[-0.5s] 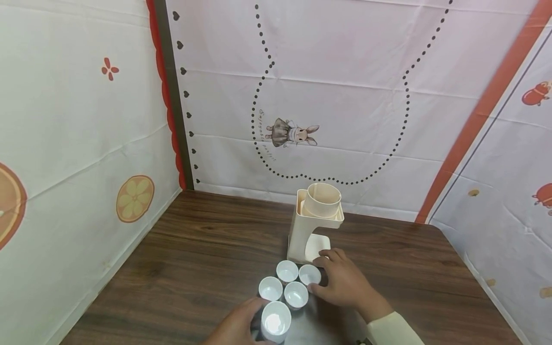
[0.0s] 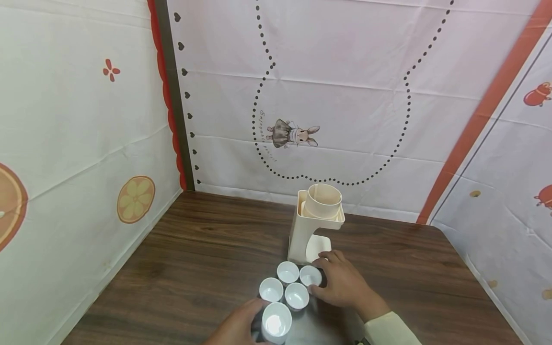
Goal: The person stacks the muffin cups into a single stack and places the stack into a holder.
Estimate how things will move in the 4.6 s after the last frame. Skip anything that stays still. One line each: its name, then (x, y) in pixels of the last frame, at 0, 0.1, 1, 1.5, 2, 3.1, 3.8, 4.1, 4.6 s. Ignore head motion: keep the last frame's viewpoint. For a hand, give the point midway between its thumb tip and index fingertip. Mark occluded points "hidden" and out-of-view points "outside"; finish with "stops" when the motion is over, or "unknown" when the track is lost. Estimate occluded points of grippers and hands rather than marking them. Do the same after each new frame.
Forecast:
white muffin cup: (310, 277) (310, 277) (311, 278) (314, 274) (310, 276) (298, 290) (292, 295) (288, 299) (281, 308)
right hand: (309, 276) (309, 277) (309, 279) (312, 275) (309, 277) (295, 292) (289, 298) (285, 303) (280, 311)

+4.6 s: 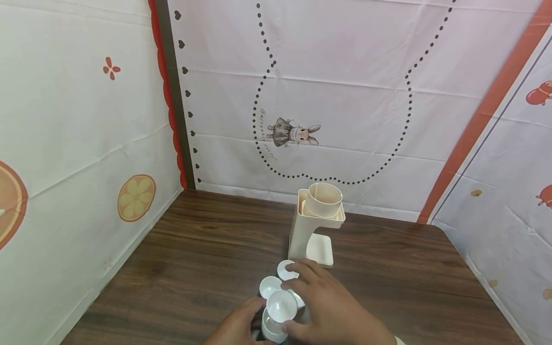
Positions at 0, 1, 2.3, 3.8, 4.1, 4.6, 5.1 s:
right hand: (281, 310) (280, 311) (282, 316) (294, 294) stops

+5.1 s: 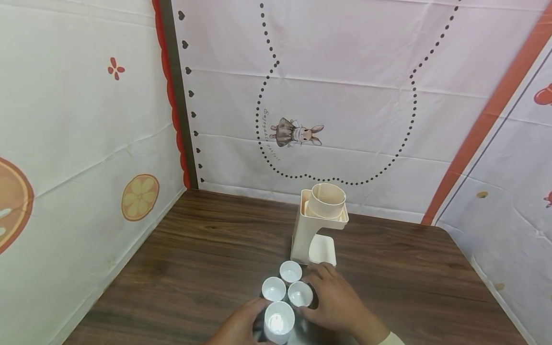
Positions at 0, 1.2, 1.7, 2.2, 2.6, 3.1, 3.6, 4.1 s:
white muffin cup: (300, 295) (300, 290) (298, 293) (293, 298) (286, 306) (283, 312) (281, 313) (280, 316)
right hand: (298, 298) (298, 292) (295, 297) (291, 302) (285, 310) (283, 315) stops

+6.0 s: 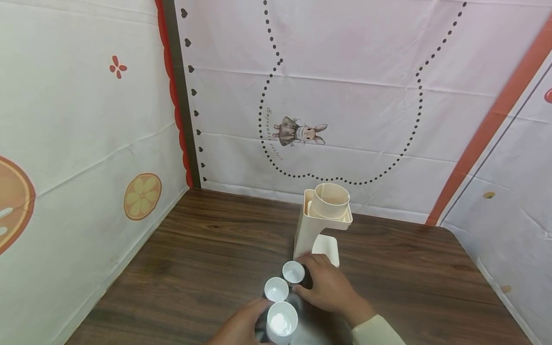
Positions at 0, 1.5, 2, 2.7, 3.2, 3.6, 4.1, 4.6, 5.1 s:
white muffin cup: (293, 273) (295, 270) (296, 270) (296, 276) (295, 281) (294, 287) (290, 299) (286, 307) (283, 318)
right hand: (292, 275) (291, 270) (292, 269) (292, 275) (291, 281) (290, 285) (285, 298) (280, 307) (277, 313)

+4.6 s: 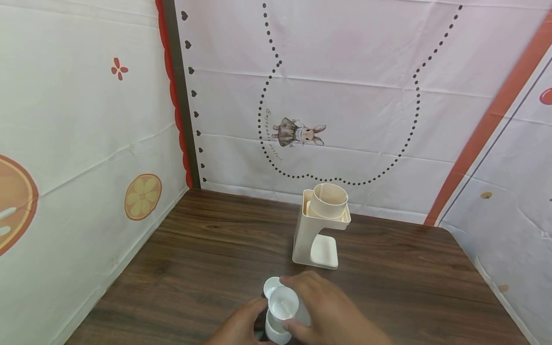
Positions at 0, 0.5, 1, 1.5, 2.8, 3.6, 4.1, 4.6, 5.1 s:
white muffin cup: (284, 304) (281, 315) hidden hidden hidden hidden hidden hidden hidden
white muffin cup: (272, 286) (272, 286) (272, 286) (272, 286) (272, 286) (274, 288) (275, 287) (279, 279) (279, 276)
right hand: (279, 305) (276, 311) (283, 294) (289, 281) (274, 286) (272, 289) (272, 287) (277, 277) (278, 275)

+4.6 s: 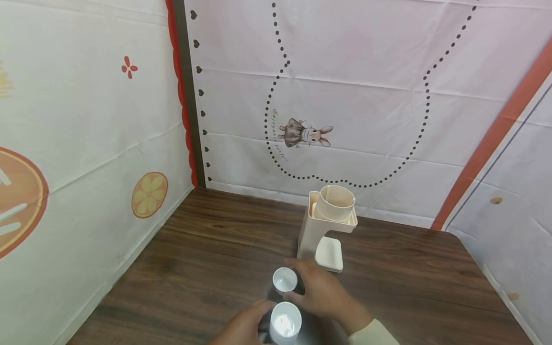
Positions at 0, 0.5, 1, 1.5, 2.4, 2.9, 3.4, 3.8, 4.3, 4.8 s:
white muffin cup: (285, 281) (285, 278) (287, 281) (287, 288) (285, 306) (285, 317) hidden hidden hidden hidden
right hand: (282, 279) (283, 276) (285, 280) (284, 288) (282, 307) (282, 313) (287, 315) (289, 318) (289, 322) (287, 326)

